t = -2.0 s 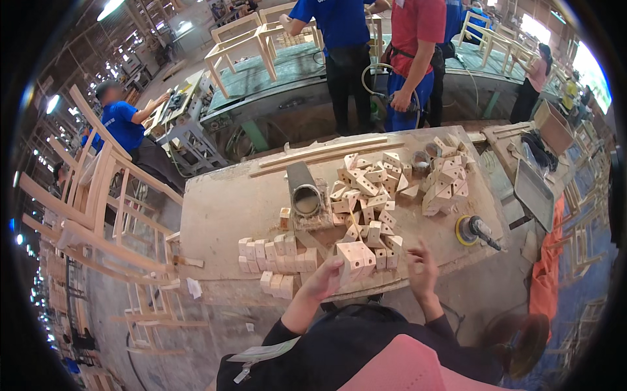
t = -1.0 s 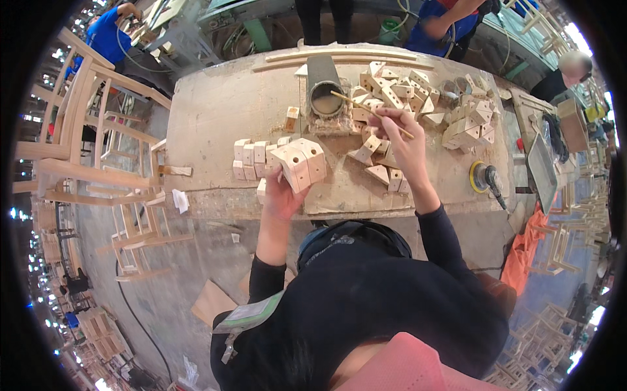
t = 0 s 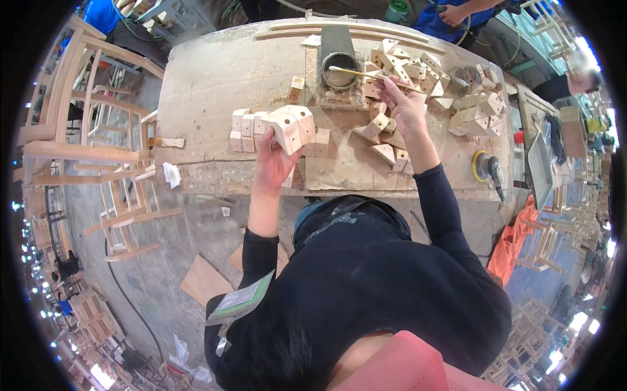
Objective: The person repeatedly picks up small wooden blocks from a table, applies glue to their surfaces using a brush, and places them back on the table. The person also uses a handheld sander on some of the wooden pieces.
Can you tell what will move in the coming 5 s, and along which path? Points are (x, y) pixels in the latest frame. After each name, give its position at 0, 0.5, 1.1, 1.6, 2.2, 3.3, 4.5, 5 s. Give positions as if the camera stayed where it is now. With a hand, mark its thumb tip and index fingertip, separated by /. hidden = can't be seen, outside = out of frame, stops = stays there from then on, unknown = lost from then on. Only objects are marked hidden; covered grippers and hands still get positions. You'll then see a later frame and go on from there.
thin wooden glue brush: (374, 77) (382, 76) (388, 96) (400, 97) (405, 117) (390, 139) (418, 92) (394, 87)
pair of drilled wooden corner blocks: (290, 127) (302, 107) (317, 107) (323, 116) (327, 116) (327, 91) hidden (292, 22)
left hand: (265, 128)/(287, 112) (277, 110)/(301, 95) (274, 105)/(318, 86) (276, 103)/(336, 91) (285, 106)/(332, 92) (351, 117)/(295, 73) (261, 108)/(234, 92) (306, 24)/(282, 21)
right hand: (391, 79)/(386, 79) (408, 79)/(402, 79) (421, 94)/(420, 99) (433, 96)/(431, 101) (438, 114)/(437, 117) (412, 154)/(422, 156) (428, 101)/(423, 96) (411, 89)/(412, 89)

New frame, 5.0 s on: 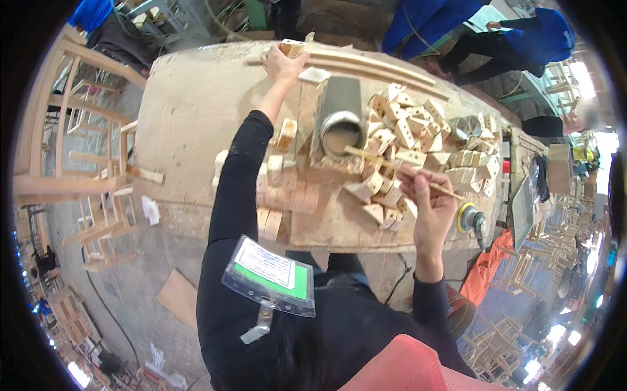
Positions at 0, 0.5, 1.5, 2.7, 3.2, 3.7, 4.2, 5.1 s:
thin wooden glue brush: (402, 171) (400, 164) (395, 170) (386, 156) (392, 164) (398, 157) (388, 148) (383, 151)
pair of drilled wooden corner blocks: (292, 49) (307, 53) (307, 53) (307, 53) (307, 53) hidden hidden hidden
single glued wooden corner block: (286, 134) (286, 134) (268, 45) (276, 63) stops
left hand: (307, 53)/(281, 45) (293, 67)/(276, 53) (276, 49)/(260, 45) (231, 164)/(227, 146) (295, 173)/(272, 161) (298, 170)/(270, 148) (254, 184)/(278, 162) (253, 178)/(281, 161)
right hand: (420, 178)/(420, 175) (405, 166)/(408, 164) (403, 174)/(407, 168) (381, 160)/(381, 151) (395, 168)/(394, 160) (401, 159)/(400, 155) (401, 149)/(392, 145) (389, 151)/(385, 147)

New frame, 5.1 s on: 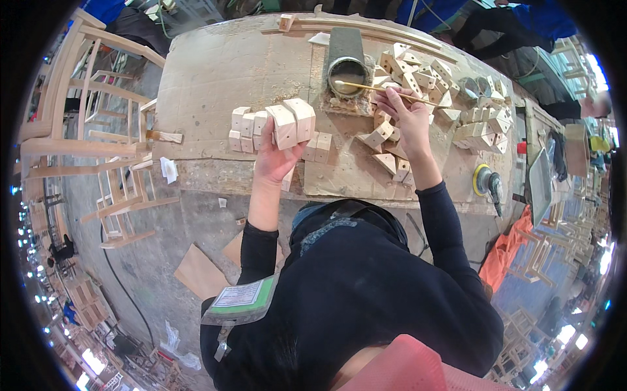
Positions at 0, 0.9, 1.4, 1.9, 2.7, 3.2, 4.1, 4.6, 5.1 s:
thin wooden glue brush: (387, 92) (386, 100) (394, 111) (402, 110) (410, 121) (405, 124) (393, 155) (395, 155) (405, 137)
pair of drilled wooden corner blocks: (291, 122) (315, 112) (315, 112) (320, 117) (327, 103) (318, 99) (312, 105) (311, 103) (308, 111)
left hand: (264, 118)/(292, 106) (280, 107)/(323, 93) (272, 112)/(321, 93) (270, 115)/(334, 97) (330, 134)/(315, 89) (346, 125)/(288, 84) (351, 133)/(271, 98) (347, 135)/(270, 100) (341, 144)/(262, 105)
right hand: (393, 91)/(389, 89) (404, 97)/(398, 99) (412, 110)/(411, 112) (424, 112)/(421, 111) (434, 125)/(433, 130) (427, 128)/(429, 134) (402, 167)/(417, 166) (411, 162)/(423, 161) (418, 148)/(428, 152)

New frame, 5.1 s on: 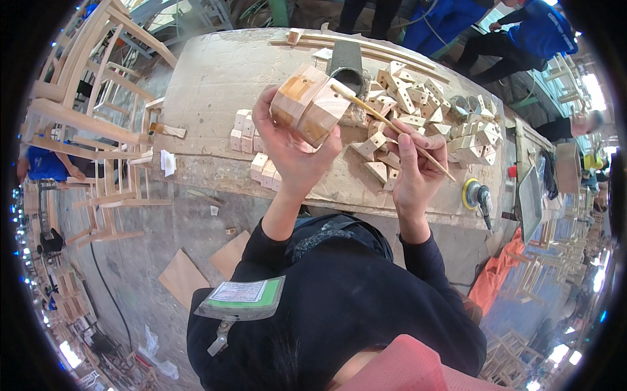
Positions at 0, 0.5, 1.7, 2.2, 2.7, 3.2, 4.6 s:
thin wooden glue brush: (394, 128) (373, 137) (492, 208) (520, 192) hidden hidden (515, 206)
pair of drilled wooden corner blocks: (310, 104) (299, 100) (305, 37) stops
left hand: (337, 130)/(272, 89) (322, 124)/(262, 84) (314, 25)/(320, 16) (203, 60)/(203, 51) (172, 164)/(169, 165) (173, 153)/(173, 154) (500, 157)/(498, 123)
right hand: (405, 137)/(415, 141) (378, 151)/(390, 155) (493, 227)/(498, 223) (516, 189)/(517, 183) (507, 168)/(507, 160) (506, 171)/(506, 163) (522, 190)/(519, 175)

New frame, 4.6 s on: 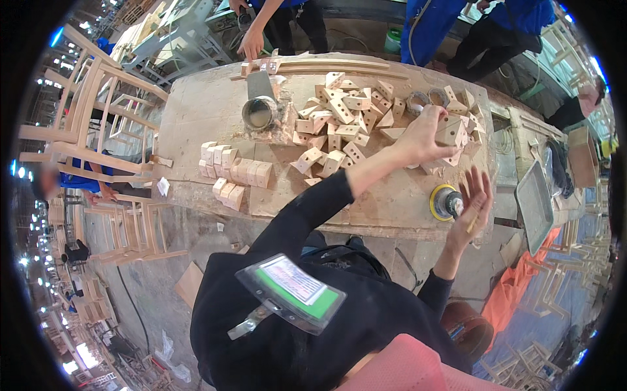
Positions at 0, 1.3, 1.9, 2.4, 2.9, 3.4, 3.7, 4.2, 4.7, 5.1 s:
thin wooden glue brush: (477, 215) (327, 149) (284, 128) (291, 119) (296, 116) (276, 120) (275, 121) (280, 138) (286, 148) (293, 146)
pair of drilled wooden corner blocks: (452, 131) (297, 136) (245, 165) (227, 155) (228, 148) (241, 143) (241, 146) (247, 151) (251, 153) (245, 139)
left hand: (454, 153)/(445, 111) (272, 153)/(268, 124) (222, 170)/(248, 150) (209, 159)/(227, 140) (208, 152)/(224, 139) (214, 145)/(241, 131) (201, 150)/(242, 130) (206, 150)/(248, 130) (213, 151)/(257, 135) (248, 160)/(226, 127)
right hand: (485, 193)/(483, 173) (292, 151)/(312, 127) (289, 123)/(282, 114) (278, 120)/(283, 119) (296, 113)/(297, 113) (282, 114)/(285, 118) (280, 118)/(283, 120) (287, 132)/(293, 134) (292, 145)/(300, 142) (305, 145)/(312, 150)

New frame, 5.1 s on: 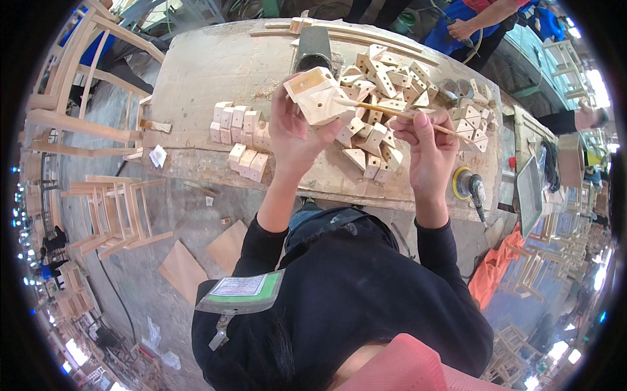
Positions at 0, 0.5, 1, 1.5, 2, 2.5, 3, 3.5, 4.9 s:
thin wooden glue brush: (402, 115) (397, 135) (395, 134) (395, 114) (394, 112) (464, 148) (505, 167) (509, 199) (393, 152)
pair of drilled wooden corner blocks: (319, 96) (316, 95) (315, 91) (308, 89) (270, 53) (274, 30) (292, 18) hidden hidden
pair of drilled wooden corner blocks: hidden hidden hidden hidden (452, 135) (452, 135) (452, 135) (459, 130) (364, 126)
left hand: (338, 121)/(301, 78) (347, 120)/(287, 76) (344, 118)/(273, 76) (336, 120)/(268, 76) (282, 65)/(242, 48) (285, 28)/(260, 24) (272, 23)/(249, 13) (460, 145)/(459, 118) (361, 142)/(348, 110)
right hand: (420, 117)/(423, 123) (400, 143)/(409, 140) (411, 141)/(416, 144) (401, 124)/(408, 125) (394, 124)/(399, 131) (465, 159)/(469, 157) (506, 171)/(508, 163) (518, 191)/(511, 179) (383, 137)/(379, 122)

